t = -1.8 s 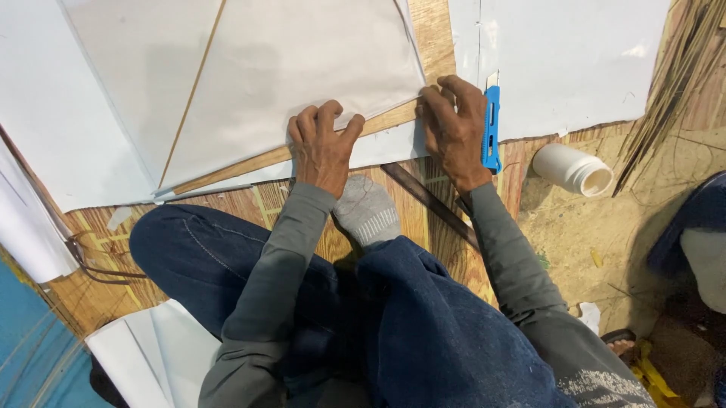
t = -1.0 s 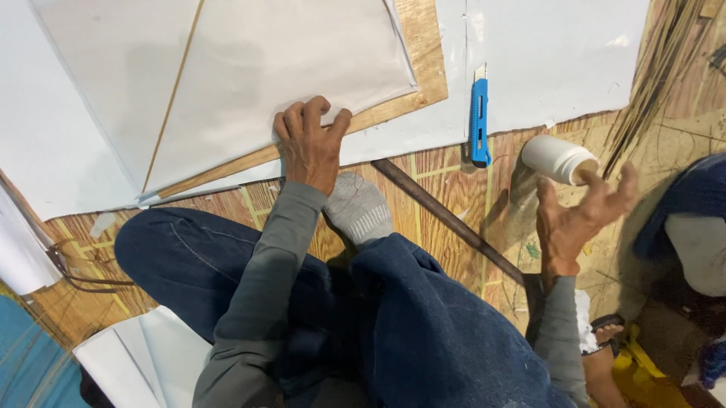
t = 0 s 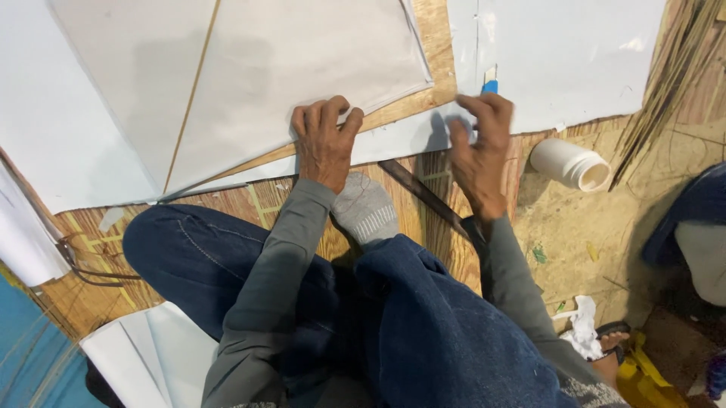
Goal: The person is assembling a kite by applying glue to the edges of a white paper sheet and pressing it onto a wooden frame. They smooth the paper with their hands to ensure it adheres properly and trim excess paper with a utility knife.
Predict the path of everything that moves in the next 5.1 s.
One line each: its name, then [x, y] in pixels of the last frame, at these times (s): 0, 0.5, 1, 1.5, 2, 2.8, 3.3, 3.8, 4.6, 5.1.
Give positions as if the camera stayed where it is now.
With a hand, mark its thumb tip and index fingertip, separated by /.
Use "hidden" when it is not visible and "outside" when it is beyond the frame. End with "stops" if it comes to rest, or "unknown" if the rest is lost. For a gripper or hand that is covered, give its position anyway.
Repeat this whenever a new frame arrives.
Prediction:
white paper kite with wooden spine: [230, 68] [228, 71] [230, 74] [229, 77] [228, 79] [227, 80] [228, 78] [228, 80] [245, 76] [262, 79]
left hand: [354, 115]/[356, 120] [356, 116]/[355, 118] [354, 115]/[351, 125] [353, 115]/[350, 122] [353, 113]/[348, 121] [353, 117]/[350, 120] [317, 125]/[309, 128] [320, 127]/[308, 124] [348, 112]/[343, 116] [362, 122]/[363, 101]
right hand: [454, 115]/[457, 98] [444, 100]/[424, 100] [414, 114]/[402, 96] [416, 105]/[409, 90] [427, 107]/[425, 82] [435, 102]/[437, 79] [340, 144]/[333, 122] [354, 136]/[349, 114] [585, 145]/[596, 138] [554, 178]/[641, 144]

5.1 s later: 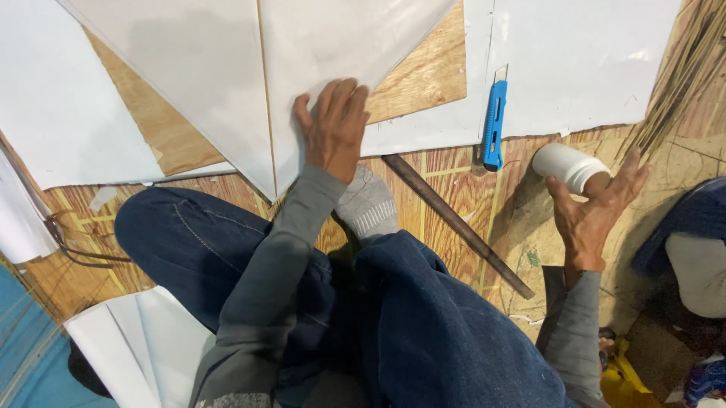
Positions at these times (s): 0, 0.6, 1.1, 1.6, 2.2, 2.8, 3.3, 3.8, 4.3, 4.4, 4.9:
white paper kite with wooden spine: [261, 62] [256, 61] [259, 65] [261, 67] [261, 67] [261, 70] [261, 65] [261, 65] [244, 56] [242, 54] [242, 46]
left hand: [361, 113]/[364, 91] [345, 116]/[349, 117] [345, 116]/[343, 125] [347, 116]/[345, 126] [347, 119]/[345, 122] [344, 118]/[343, 127] [348, 117]/[343, 122] [345, 115]/[344, 126] [329, 71]/[332, 81] [332, 58]/[338, 64] [310, 96]/[303, 57]
right hand: [549, 181]/[636, 152] [493, 126]/[505, 115] [385, 114]/[372, 99] [380, 119]/[376, 93] [409, 82]/[412, 52] [440, 50]/[443, 13] [385, 115]/[378, 82] [395, 101]/[395, 71] [592, 173]/[610, 170] [577, 187]/[612, 197] [554, 187]/[586, 190]

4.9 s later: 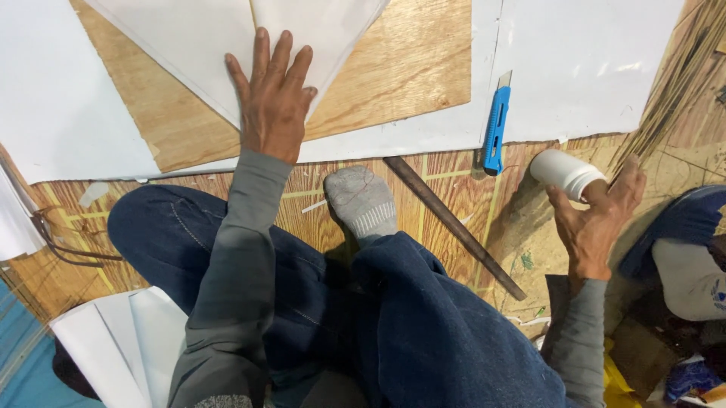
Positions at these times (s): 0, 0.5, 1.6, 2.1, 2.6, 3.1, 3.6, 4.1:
white paper kite with wooden spine: [244, 36] [249, 45] [248, 46] [248, 43] [248, 23] stops
right hand: [550, 190]/[580, 194] [593, 180]/[601, 192] [380, 38]/[378, 8] [383, 37]/[379, 0] [471, 125]/[482, 100] [565, 189]/[612, 184] [560, 189]/[596, 189] [578, 167]/[595, 169]

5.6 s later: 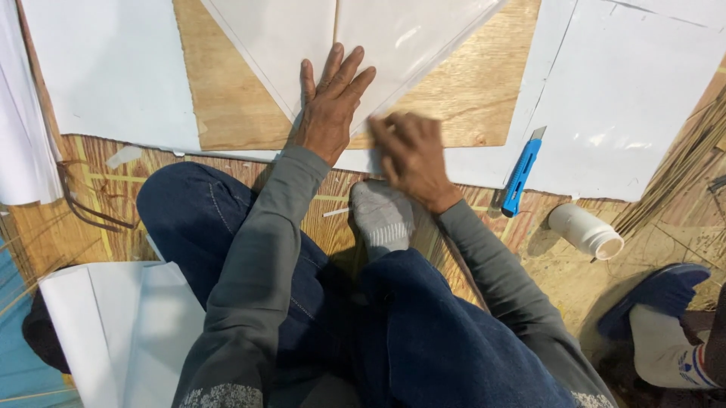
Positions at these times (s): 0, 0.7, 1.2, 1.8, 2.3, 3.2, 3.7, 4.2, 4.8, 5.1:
white paper kite with wooden spine: [340, 40] [339, 40] [341, 45] [341, 44] [342, 42] [343, 45] [354, 33] [353, 38] stops
left hand: [351, 99]/[373, 70] [350, 102]/[372, 71] [353, 101]/[374, 70] [353, 99]/[374, 70] [352, 100]/[373, 70] [353, 128]/[352, 145] [382, 109]/[380, 101] [359, 106]/[363, 68] [354, 99]/[360, 68] [355, 97]/[359, 66]
right hand: [380, 151]/[372, 119] [421, 105]/[423, 70] [423, 106]/[432, 67] [369, 160]/[364, 129] [413, 113]/[415, 82] [578, 241]/[601, 250] [578, 240]/[641, 239] [518, 180]/[532, 166] [411, 99]/[394, 82] [367, 158]/[355, 131]

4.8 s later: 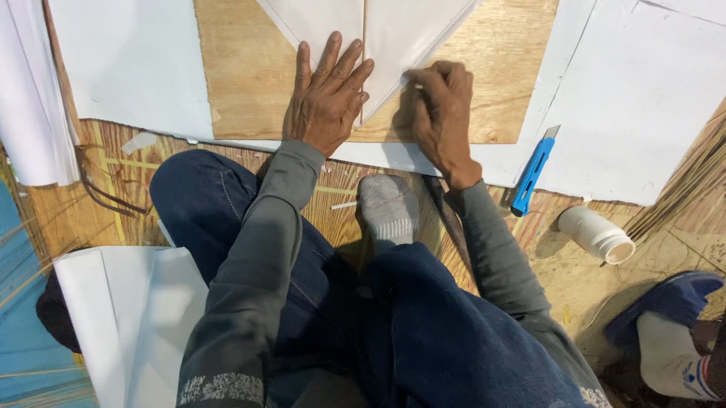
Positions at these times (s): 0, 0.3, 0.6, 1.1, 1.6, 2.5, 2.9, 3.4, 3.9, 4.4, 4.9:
white paper kite with wooden spine: [365, 32] [368, 33] [367, 33] [367, 34] [368, 36] [368, 39] [368, 38] [365, 28] [367, 19] outside outside
left hand: [365, 92]/[372, 61] [367, 91]/[372, 59] [368, 92]/[373, 60] [367, 95]/[375, 63] [368, 93]/[375, 62] [373, 98]/[375, 64] [372, 96]/[376, 63] [371, 105]/[375, 72] [372, 103]/[379, 70] [352, 101]/[362, 73] [306, 99]/[278, 56]
right hand: [423, 94]/[406, 76] [377, 152]/[366, 124] [371, 158]/[360, 132] [403, 108]/[402, 86] [421, 101]/[422, 73] [398, 122]/[398, 96] [380, 141]/[379, 111] [503, 21]/outside [409, 123]/[406, 93] outside [569, 113]/[606, 82]

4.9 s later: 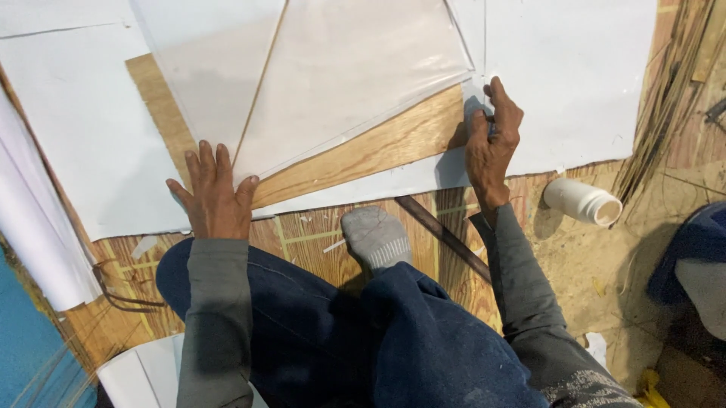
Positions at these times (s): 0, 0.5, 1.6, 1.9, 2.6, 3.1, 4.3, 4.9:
white paper kite with wooden spine: [289, 62] [277, 81] [268, 80] [266, 79] [266, 78] [264, 80] [268, 83] [268, 84]
left hand: [254, 175]/[222, 148] [378, 141]/[370, 89] [381, 117]/[380, 101] [381, 115]/[378, 99] [372, 108]/[378, 98] [374, 115]/[376, 94] [338, 127]/[335, 113] [336, 128]/[335, 113]
right hand: [480, 115]/[496, 82] [471, 64]/[477, 41] [443, 95]/[466, 65] [452, 89]/[465, 60] [449, 84]/[461, 63] [462, 76]/[477, 54] [368, 164]/[365, 129] [370, 162]/[371, 126]

